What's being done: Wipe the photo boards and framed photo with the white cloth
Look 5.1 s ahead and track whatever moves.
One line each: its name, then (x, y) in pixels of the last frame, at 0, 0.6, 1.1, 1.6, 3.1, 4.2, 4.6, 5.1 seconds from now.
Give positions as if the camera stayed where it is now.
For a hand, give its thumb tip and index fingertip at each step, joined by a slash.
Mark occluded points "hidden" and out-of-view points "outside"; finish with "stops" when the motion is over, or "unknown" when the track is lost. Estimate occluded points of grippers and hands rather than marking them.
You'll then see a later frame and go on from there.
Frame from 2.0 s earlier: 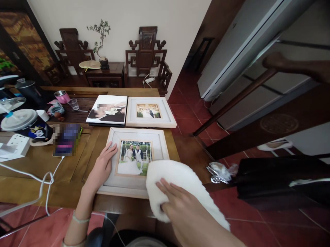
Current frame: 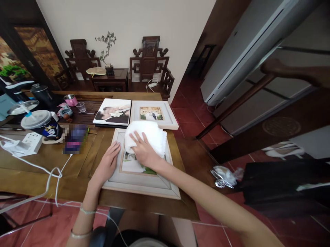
white cloth: (146, 138) (145, 157) (136, 153) (136, 155) (156, 134) (181, 162) (163, 183) (185, 186)
left hand: (118, 154)/(124, 146) (120, 154)/(124, 144) (114, 158)/(119, 141) (114, 155)/(119, 142) (115, 158)/(125, 151) (115, 158)/(125, 147) stops
right hand: (135, 150)/(132, 150) (136, 174)/(131, 171) (119, 170)/(117, 164) (123, 173)/(121, 170) (152, 145)/(145, 148) (174, 180)/(166, 178) (151, 207)/(146, 204) (173, 209)/(167, 209)

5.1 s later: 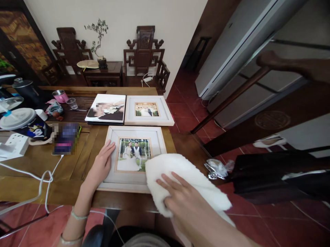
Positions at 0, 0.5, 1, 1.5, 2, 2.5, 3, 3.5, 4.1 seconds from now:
white cloth: (180, 184) (166, 137) (160, 123) (158, 143) (160, 149) (163, 174) (155, 134) (156, 176) (152, 159)
right hand: (169, 208)/(163, 208) (162, 150)/(154, 150) (162, 135)/(150, 136) (150, 158)/(146, 159) (150, 165)/(145, 161) (151, 198)/(147, 191) (149, 147)/(142, 144) (150, 201)/(141, 197) (143, 179)/(135, 176)

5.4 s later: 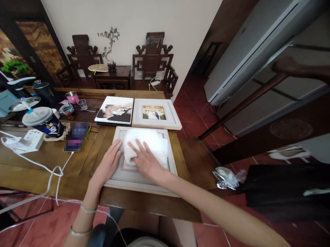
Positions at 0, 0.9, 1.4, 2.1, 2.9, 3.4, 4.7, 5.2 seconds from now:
white cloth: (146, 148) (135, 178) (144, 183) (145, 179) (177, 186) (179, 150) (149, 134) (181, 155)
left hand: (120, 152)/(123, 141) (113, 150)/(118, 140) (118, 152)/(122, 144) (119, 154)/(123, 142) (121, 154)/(126, 145) (122, 155)/(126, 145) (121, 155)/(125, 145) (116, 155)/(125, 145)
right hand: (136, 162)/(132, 162) (113, 197)/(113, 191) (123, 201)/(124, 200) (127, 200)/(128, 199) (155, 206)/(155, 207) (174, 163)/(166, 164) (146, 145)/(139, 146) (176, 167)/(167, 168)

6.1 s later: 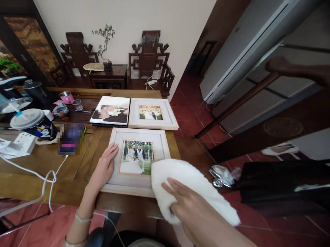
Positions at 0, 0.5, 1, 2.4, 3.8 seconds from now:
white cloth: (187, 190) (163, 140) (166, 176) (151, 177) (134, 147)
left hand: (113, 158)/(121, 147) (112, 158)/(121, 148) (112, 158)/(122, 148) (113, 157)/(121, 147) (113, 157)/(114, 142)
right hand: (178, 213)/(172, 216) (157, 152)/(152, 152) (164, 193)/(153, 191) (142, 206)/(136, 198) (117, 161)/(115, 157)

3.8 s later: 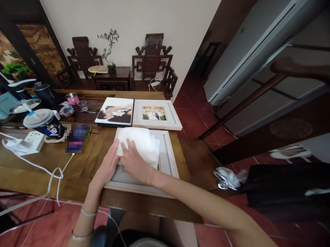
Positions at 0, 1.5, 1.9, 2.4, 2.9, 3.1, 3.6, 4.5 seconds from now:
white cloth: (138, 146) (145, 179) (195, 191) (159, 135) (153, 133) (177, 138) (187, 187) (164, 173)
left hand: (118, 155)/(118, 141) (119, 155)/(126, 145) stops
right hand: (122, 159)/(120, 156) (129, 208)/(128, 200) (182, 210)/(175, 216) (155, 147)/(148, 148) (148, 144)/(142, 145) (167, 146)/(161, 148) (182, 207)/(175, 212) (155, 191)/(147, 188)

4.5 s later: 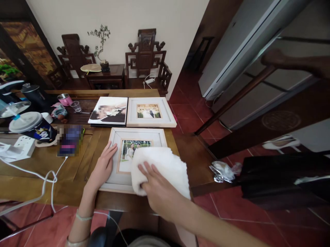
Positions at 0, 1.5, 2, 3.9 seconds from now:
white cloth: (159, 172) (131, 153) (132, 184) hidden
left hand: (113, 157)/(120, 147) (109, 160)/(109, 140) (111, 153)/(115, 143) (115, 157)/(122, 147)
right hand: (150, 191)/(143, 188) (122, 174)/(118, 171) (106, 205)/(109, 198) unknown

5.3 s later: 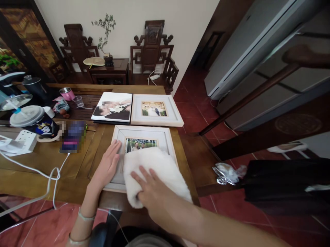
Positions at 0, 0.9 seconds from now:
white cloth: (155, 176) (171, 132)
right hand: (144, 203)/(138, 197) (164, 144)/(155, 144)

